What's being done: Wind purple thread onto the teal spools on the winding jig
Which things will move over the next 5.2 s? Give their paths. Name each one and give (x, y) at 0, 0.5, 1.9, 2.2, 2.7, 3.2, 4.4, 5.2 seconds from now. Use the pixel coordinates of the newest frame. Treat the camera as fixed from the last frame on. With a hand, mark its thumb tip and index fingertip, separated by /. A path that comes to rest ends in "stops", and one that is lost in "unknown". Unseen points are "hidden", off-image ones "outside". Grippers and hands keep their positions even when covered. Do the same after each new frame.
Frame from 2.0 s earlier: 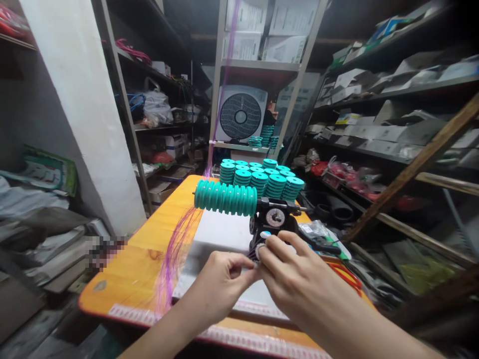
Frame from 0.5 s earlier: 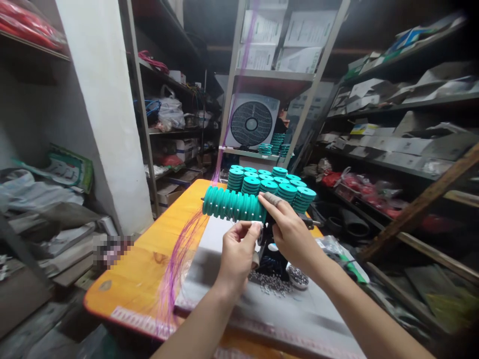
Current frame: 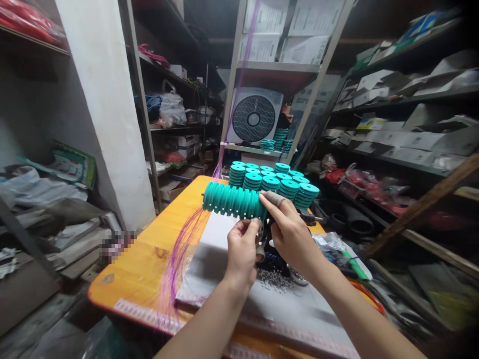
thin purple thread strand: (256, 220) (254, 223) (238, 227) (238, 231) (251, 241) (251, 248) (252, 252) (250, 223)
left hand: (261, 218)/(254, 227) (261, 220)/(254, 227) (241, 227)/(252, 229) (243, 233)/(255, 236) (256, 241)/(259, 259) (258, 250)/(257, 266) (260, 251)/(253, 266) (255, 224)/(251, 235)
right hand: (276, 219)/(258, 195) (257, 214)/(252, 189) (257, 212)/(251, 189) (266, 228)/(254, 218) (268, 243)/(262, 244) (269, 255)/(264, 252) (268, 258)/(248, 251) (277, 214)/(260, 188)

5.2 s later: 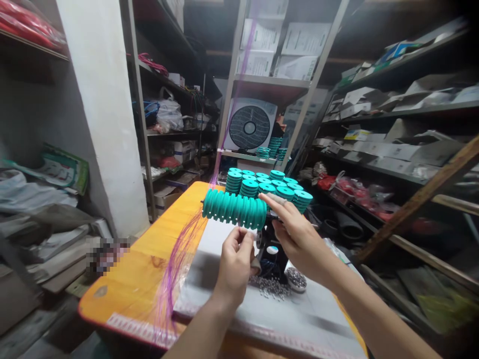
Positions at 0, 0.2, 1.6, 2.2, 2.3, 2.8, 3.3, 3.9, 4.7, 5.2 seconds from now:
thin purple thread strand: (250, 230) (246, 228) (244, 228) (243, 228) (243, 228) (236, 227) (237, 252) (239, 251) (242, 256) (247, 262)
left hand: (255, 231)/(251, 242) (251, 226)/(248, 235) (249, 226)/(248, 231) unknown
right hand: (276, 221)/(260, 196) (272, 227)/(252, 198) (249, 216)/(245, 194) (247, 215)/(242, 194) (247, 212)/(241, 195) (247, 218)/(241, 194) (242, 251)/(233, 248) (249, 249)/(244, 252) (258, 258)/(250, 262) (251, 268)/(249, 263)

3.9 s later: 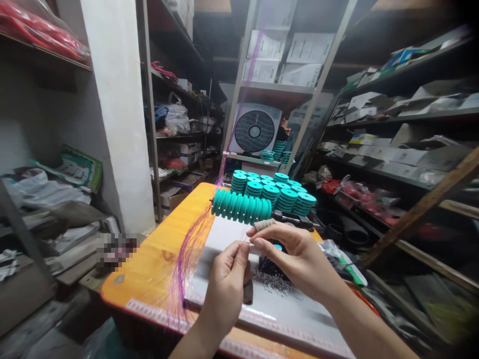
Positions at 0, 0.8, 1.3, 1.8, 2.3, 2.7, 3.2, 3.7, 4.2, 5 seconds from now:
thin purple thread strand: (248, 242) (250, 246) (254, 253) (255, 247) (243, 222) (243, 224) (244, 224) (243, 223) (228, 235) (242, 242)
left hand: (250, 242)/(252, 263) (251, 243)/(249, 264) (256, 250)/(253, 267) (257, 245)/(253, 260) (249, 218)/(248, 227) (249, 220)/(248, 229) (251, 221)/(248, 228) (250, 221)/(246, 229) (234, 232)/(245, 241) (246, 245)/(252, 265)
right hand: (257, 239)/(252, 243) (265, 248)/(257, 251) (259, 257)/(257, 253) (263, 248)/(258, 250) (264, 219)/(252, 196) (263, 224)/(253, 197) (262, 227)/(252, 198) (249, 216)/(246, 193) (250, 224)/(246, 207) (249, 236)/(246, 245)

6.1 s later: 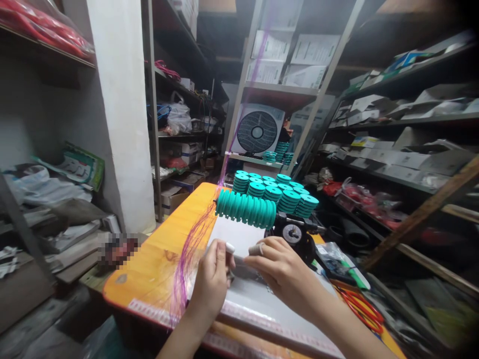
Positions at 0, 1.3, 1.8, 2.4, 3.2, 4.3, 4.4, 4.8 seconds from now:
thin purple thread strand: (233, 255) (246, 252) (251, 261) (248, 256) (240, 222) (241, 240) (245, 242) (248, 254)
left hand: (226, 243)/(232, 256) (246, 249)/(247, 272) (253, 258)/(253, 276) (251, 254)/(246, 268) (248, 219)/(244, 226) (243, 236)/(239, 248) (246, 239)/(243, 252) (249, 253)/(249, 267)
right hand: (255, 265)/(244, 268) (255, 256)/(247, 251) (263, 264)/(258, 265) (259, 261)/(248, 255) (263, 226)/(250, 199) (255, 239)/(249, 234) (254, 241)/(249, 240) (254, 257)/(255, 258)

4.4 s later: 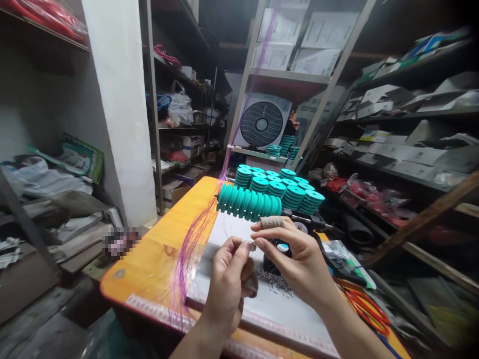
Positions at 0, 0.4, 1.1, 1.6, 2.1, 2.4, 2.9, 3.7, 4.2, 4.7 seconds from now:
thin purple thread strand: (249, 241) (251, 254) (250, 252) (251, 246) (244, 218) (245, 221) (243, 220) (239, 241) (245, 231) (229, 232)
left hand: (250, 239)/(246, 252) (253, 254)/(253, 268) (251, 251)/(247, 265) (255, 243)/(247, 257) (252, 216)/(244, 224) (251, 218)/(244, 225) (251, 219)/(246, 224) (243, 244)/(251, 256) (240, 248)/(250, 233) (219, 257)/(224, 225)
right hand: (258, 241)/(253, 239) (258, 257)/(259, 259) (259, 258)/(243, 252) (260, 241)/(255, 244) (257, 213)/(250, 189) (257, 214)/(251, 189) (249, 212)/(246, 188) (245, 235)/(237, 231) (257, 228)/(250, 228) (245, 233)/(241, 234)

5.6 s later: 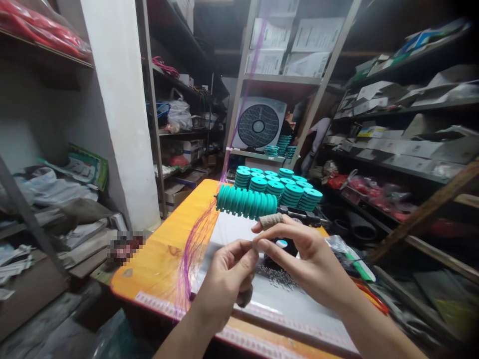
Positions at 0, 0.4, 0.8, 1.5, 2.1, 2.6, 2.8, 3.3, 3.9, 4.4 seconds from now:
thin purple thread strand: (254, 243) (253, 250) (254, 256) (252, 245) (236, 215) (235, 218) (237, 217) (236, 217) (229, 230) (219, 247)
left hand: (260, 246)/(259, 258) (255, 250)/(256, 262) (258, 258)/(256, 268) (255, 246)/(253, 262) (242, 212)/(241, 219) (242, 215)/(238, 222) (242, 216)/(240, 221) (242, 215)/(239, 220) (233, 225)/(242, 229) (234, 244)/(245, 246)
right hand: (262, 243)/(258, 245) (261, 253)/(258, 253) (258, 262)/(257, 258) (263, 251)/(253, 251) (256, 213)/(244, 189) (239, 212)/(242, 185) (240, 210)/(239, 185) (243, 209)/(235, 186) (241, 214)/(230, 190) (225, 244)/(219, 250)

